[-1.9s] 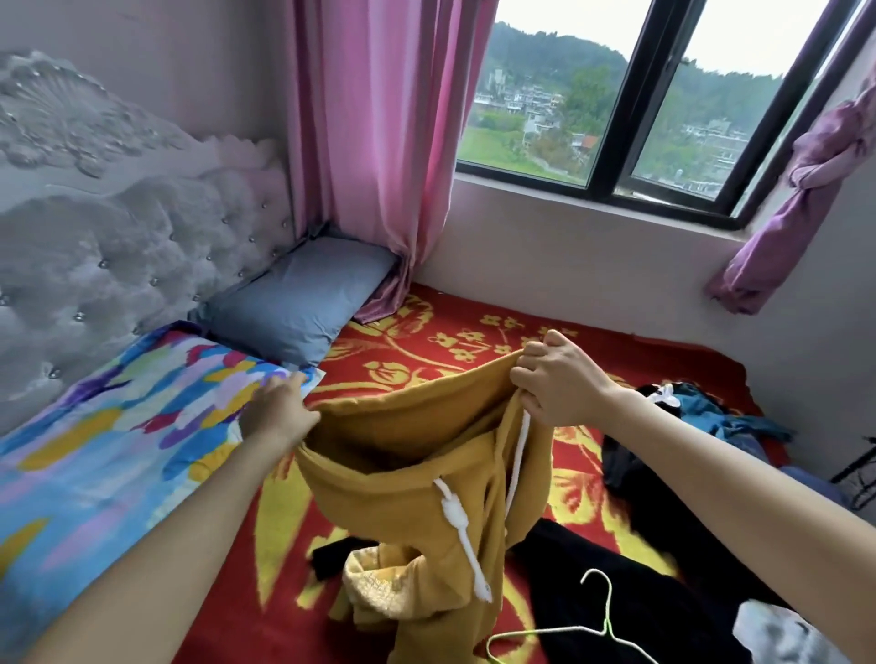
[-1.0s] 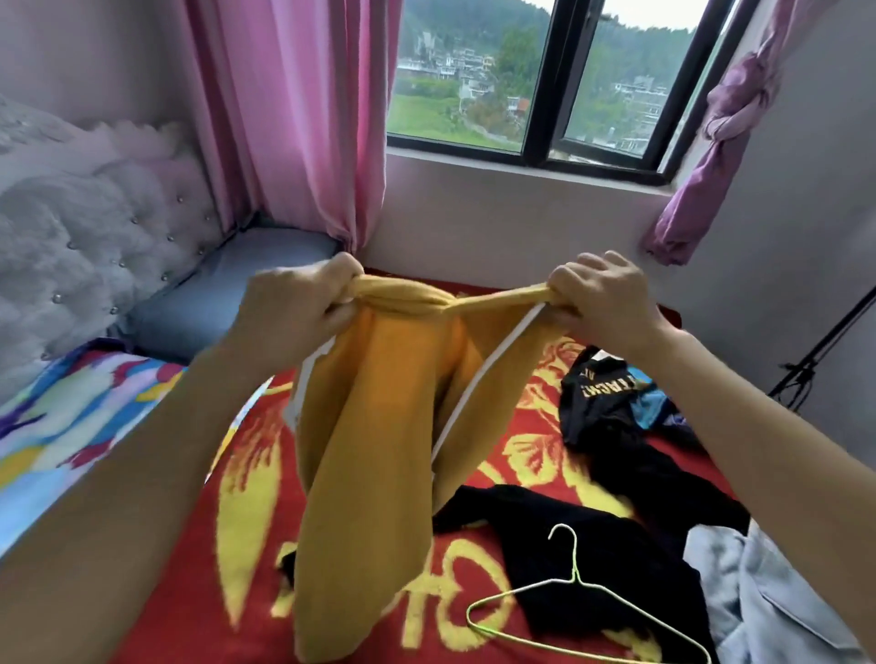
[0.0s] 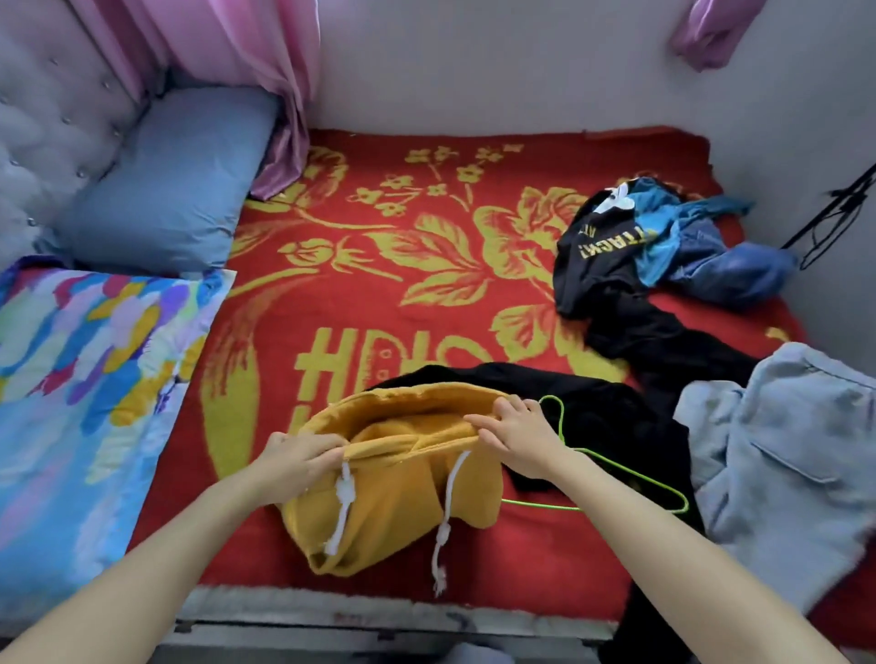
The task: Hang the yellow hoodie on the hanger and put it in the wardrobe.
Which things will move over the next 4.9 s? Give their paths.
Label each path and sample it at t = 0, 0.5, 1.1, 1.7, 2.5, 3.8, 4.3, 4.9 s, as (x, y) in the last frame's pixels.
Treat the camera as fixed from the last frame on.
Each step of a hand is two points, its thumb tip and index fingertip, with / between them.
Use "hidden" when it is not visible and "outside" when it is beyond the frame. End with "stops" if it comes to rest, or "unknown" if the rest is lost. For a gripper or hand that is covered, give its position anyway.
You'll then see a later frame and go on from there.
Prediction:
yellow hoodie: (394, 486) (433, 476) (429, 454) (422, 472) (304, 486) (234, 353) (249, 332) (329, 314)
lime-green wire hanger: (575, 459) (573, 464) (567, 469) (613, 392) (485, 321) (475, 284) (448, 235) (597, 215)
left hand: (343, 440)/(349, 457) (407, 449)/(413, 443) (407, 481)/(413, 470) (402, 498)/(408, 489) (287, 366)/(311, 358) (197, 171)/(163, 187) unknown
right hand: (476, 428)/(464, 408) (581, 462)/(583, 444) (553, 461)/(571, 458) (599, 358)/(613, 381) (441, 310)/(477, 338) (483, 244)/(506, 279) (461, 162)/(480, 219) (598, 168)/(620, 204)

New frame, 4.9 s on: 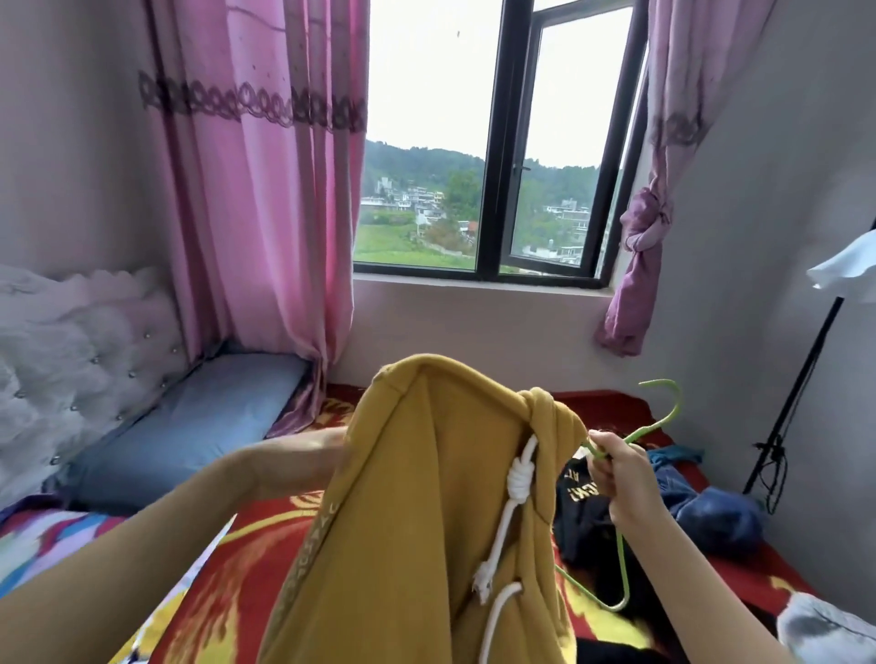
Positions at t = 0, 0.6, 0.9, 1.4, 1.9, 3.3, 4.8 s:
yellow hoodie: (418, 541) (390, 518) (382, 547) (361, 557) (311, 577) (400, 543) outside
lime-green wire hanger: (598, 465) (585, 474) (519, 471) (520, 472) (435, 449) (434, 355) hidden
left hand: (374, 427)/(388, 451) (354, 331)/(368, 327) (353, 313)/(356, 307) (360, 374)/(353, 391) (356, 417)/(344, 426) (292, 342)/(285, 358) unknown
right hand: (589, 434)/(611, 458) (581, 448)/(596, 485) (524, 418)/(540, 482) (529, 419)/(563, 471) (439, 385)/(456, 450) (440, 315)/(440, 334) outside

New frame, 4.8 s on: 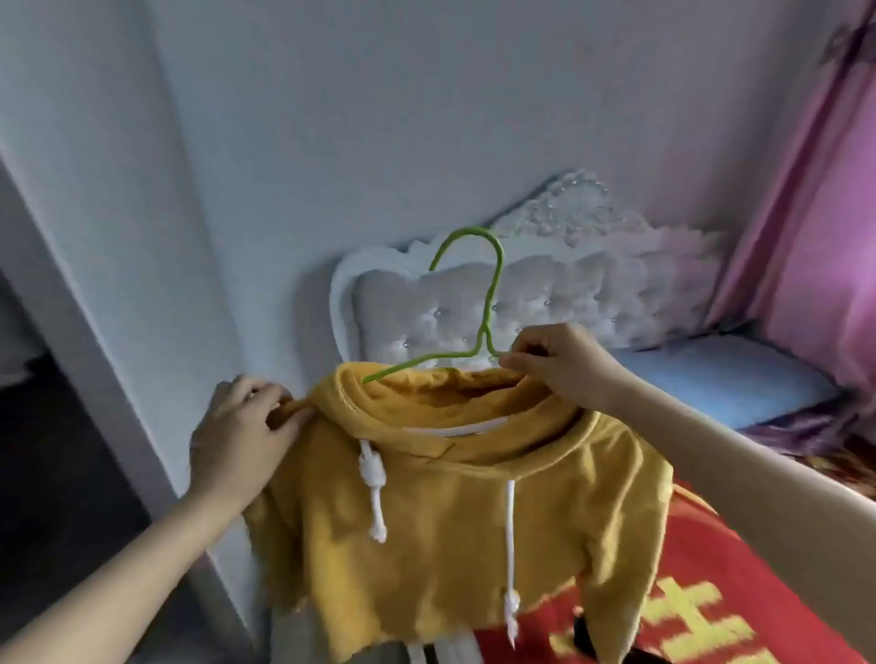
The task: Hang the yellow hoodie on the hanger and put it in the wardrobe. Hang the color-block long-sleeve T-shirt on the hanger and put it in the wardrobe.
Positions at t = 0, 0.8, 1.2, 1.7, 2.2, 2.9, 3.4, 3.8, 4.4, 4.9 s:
yellow hoodie: (445, 520) outside outside outside outside outside outside stops
lime-green wire hanger: (482, 352) (42, 331) outside outside outside outside outside stops
light green wire hanger: hidden hidden (63, 75) (63, 75) (63, 75) (63, 75) (63, 75) (63, 75) (80, 89) outside
left hand: (302, 414)/(285, 414) outside outside outside outside outside outside outside outside outside
right hand: (496, 356)/(518, 374) (50, 350)/(73, 373) outside outside outside outside outside outside (25, 93)/(59, 96) outside

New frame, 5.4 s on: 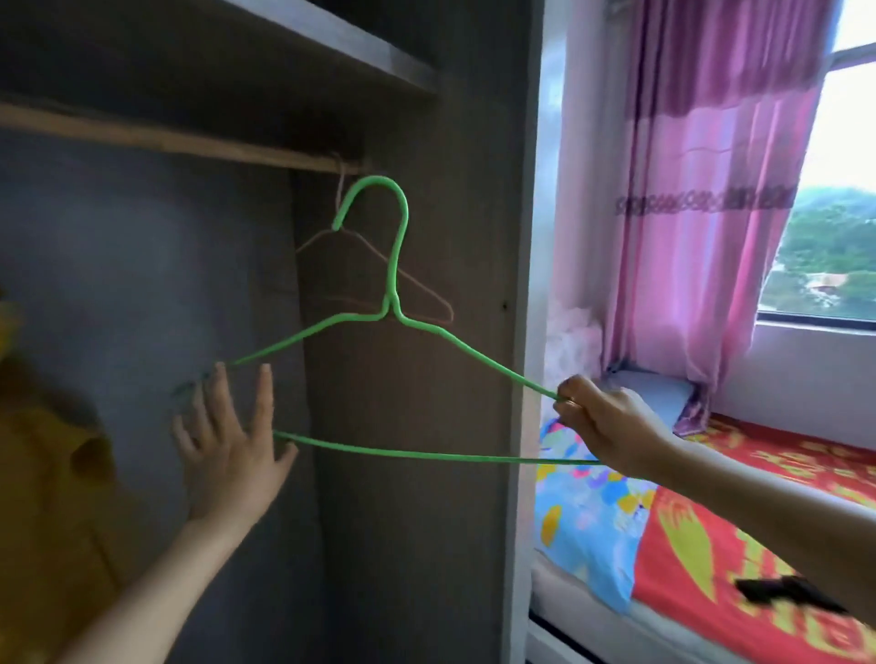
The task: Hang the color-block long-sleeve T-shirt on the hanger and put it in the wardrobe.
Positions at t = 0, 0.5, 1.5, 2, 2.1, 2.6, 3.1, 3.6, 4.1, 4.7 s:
light green wire hanger: (393, 356) outside outside outside outside outside stops
left hand: (287, 463)/(259, 369) (754, 658)/(704, 537) outside outside outside outside outside outside outside outside
right hand: (552, 397)/(562, 396) outside outside outside outside outside outside outside outside outside

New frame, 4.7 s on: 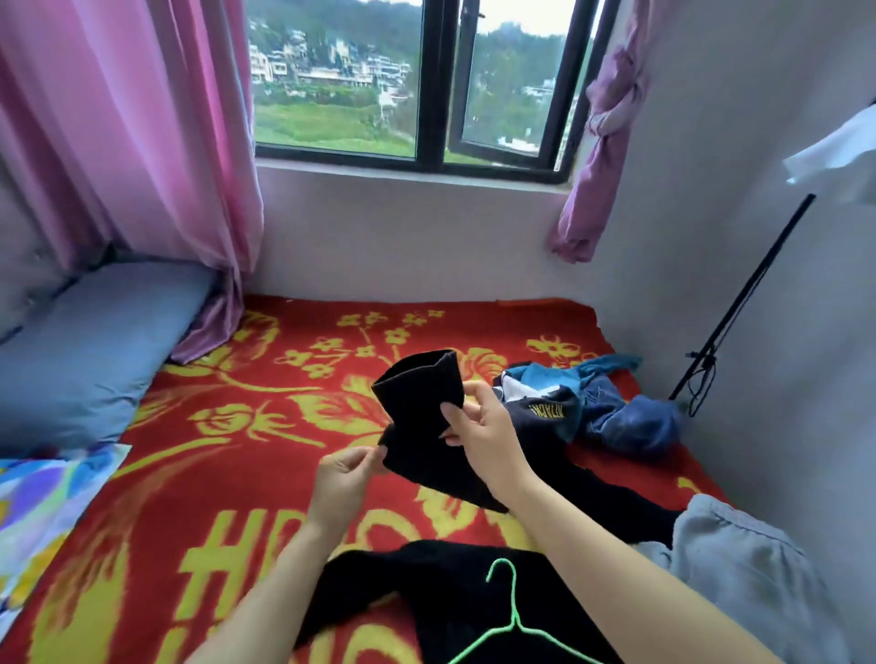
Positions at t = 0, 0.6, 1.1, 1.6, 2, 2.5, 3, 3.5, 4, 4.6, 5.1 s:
light green wire hanger: (516, 630) (516, 630) (516, 630) (516, 630) (516, 630) (516, 630) (516, 630) (516, 630) (516, 630) outside (470, 563)
black and blue long-sleeve T-shirt: (506, 418) (306, 539) (339, 534) (339, 534) (342, 530) (356, 501) (361, 508) (346, 516) (345, 548) (351, 549) (326, 546)
left hand: (388, 446)/(399, 465) outside outside/(244, 643) (280, 624)/(280, 618) (262, 641)/(264, 623) (300, 587)/(303, 539) (300, 552)/(303, 546) (246, 550)/(252, 556) outside (260, 655)/(260, 661) (203, 559)/(216, 560)
right hand: (441, 403)/(445, 400) (309, 582)/(337, 529) (402, 630)/(418, 602) (402, 595)/(392, 555) (386, 534)/(393, 541) (393, 532)/(388, 509) (404, 524)/(389, 507) (448, 565)/(441, 539) (498, 637)/(526, 607) (474, 650)/outside (476, 518)/(469, 554)

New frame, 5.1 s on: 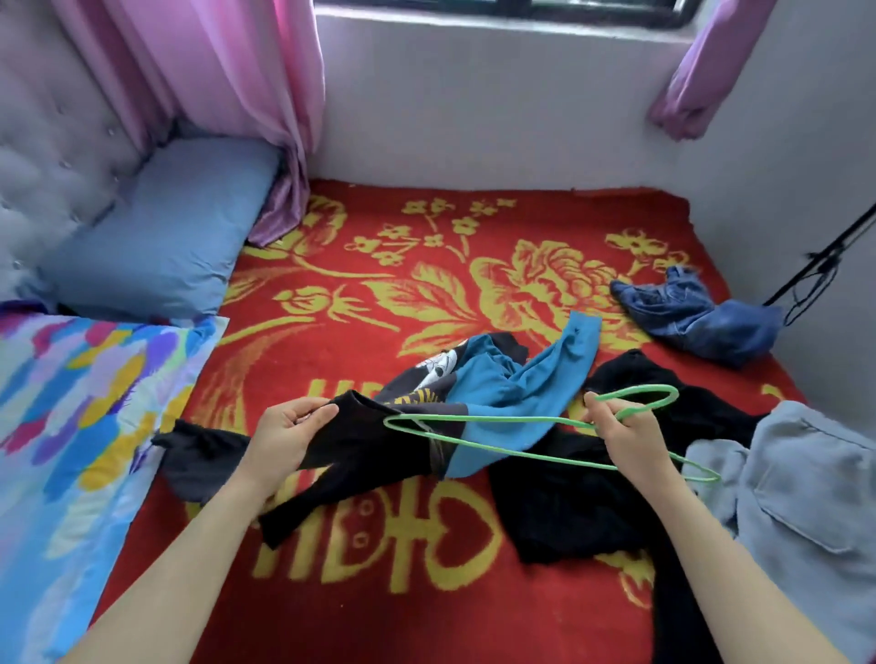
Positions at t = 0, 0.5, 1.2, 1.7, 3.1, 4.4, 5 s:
light green wire hanger: (575, 435) (547, 389) (461, 384) (446, 390) (172, 236) (86, 250) outside
black and blue long-sleeve T-shirt: (431, 411) (319, 444) (267, 466) (267, 501) (234, 427) (225, 478) (50, 399)
left hand: (333, 408)/(345, 410) (243, 332)/(240, 355) (134, 339)/(151, 362) (196, 385)/(190, 395) (67, 250)/(44, 228) outside unknown
right hand: (583, 397)/(580, 427) (594, 326)/(580, 374) (509, 315)/(492, 361) (466, 308)/(455, 364) (353, 463)/(345, 406) (271, 225)/(240, 188) outside

